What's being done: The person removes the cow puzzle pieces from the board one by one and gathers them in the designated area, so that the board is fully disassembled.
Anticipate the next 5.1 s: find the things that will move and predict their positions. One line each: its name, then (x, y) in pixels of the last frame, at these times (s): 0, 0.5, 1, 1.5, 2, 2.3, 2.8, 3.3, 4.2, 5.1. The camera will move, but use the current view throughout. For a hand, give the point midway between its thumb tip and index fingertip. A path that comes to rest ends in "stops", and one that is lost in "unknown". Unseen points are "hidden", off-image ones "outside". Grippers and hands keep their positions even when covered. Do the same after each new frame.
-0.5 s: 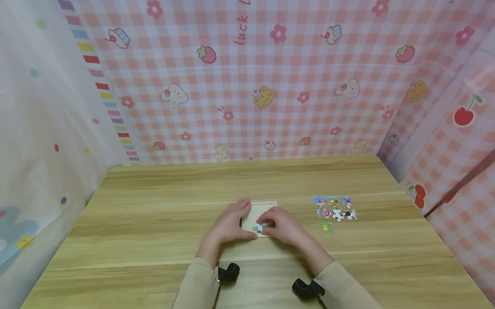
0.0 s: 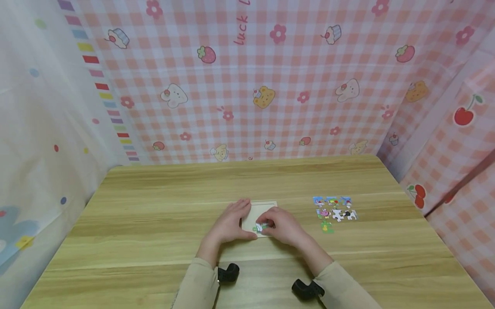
green puzzle piece with white cow legs: (260, 228) (260, 227) (260, 228) (261, 228) (281, 227) (298, 226) (326, 226) (344, 227) (342, 228) hidden
right hand: (258, 224) (260, 224) (260, 223) (261, 221) (280, 221) (296, 220) (322, 219) (340, 219) (338, 222) (322, 216)

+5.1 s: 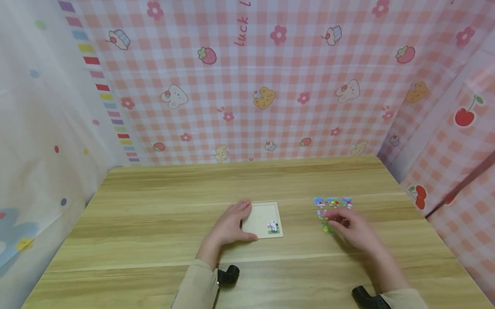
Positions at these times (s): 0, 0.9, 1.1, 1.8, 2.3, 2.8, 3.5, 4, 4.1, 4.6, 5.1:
green corner puzzle piece with small white and pink animal: (273, 227) (273, 227) (273, 227) (272, 228) (272, 228) (273, 227) (273, 227) (274, 227) (275, 227) (295, 225) (327, 224)
right hand: (322, 217) (276, 223) (272, 224) (267, 225) (268, 226) (268, 224) (270, 223) (271, 221) (272, 220) (291, 218) (320, 216)

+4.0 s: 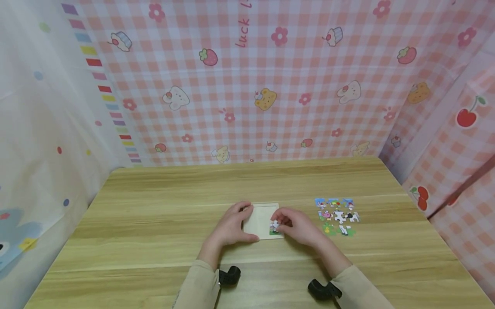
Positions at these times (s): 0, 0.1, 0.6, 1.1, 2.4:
green corner puzzle piece with small white and pink animal: (275, 227) (276, 227) (296, 226) (328, 225) hidden
right hand: (272, 222) (273, 221) (292, 219) (321, 217) unknown

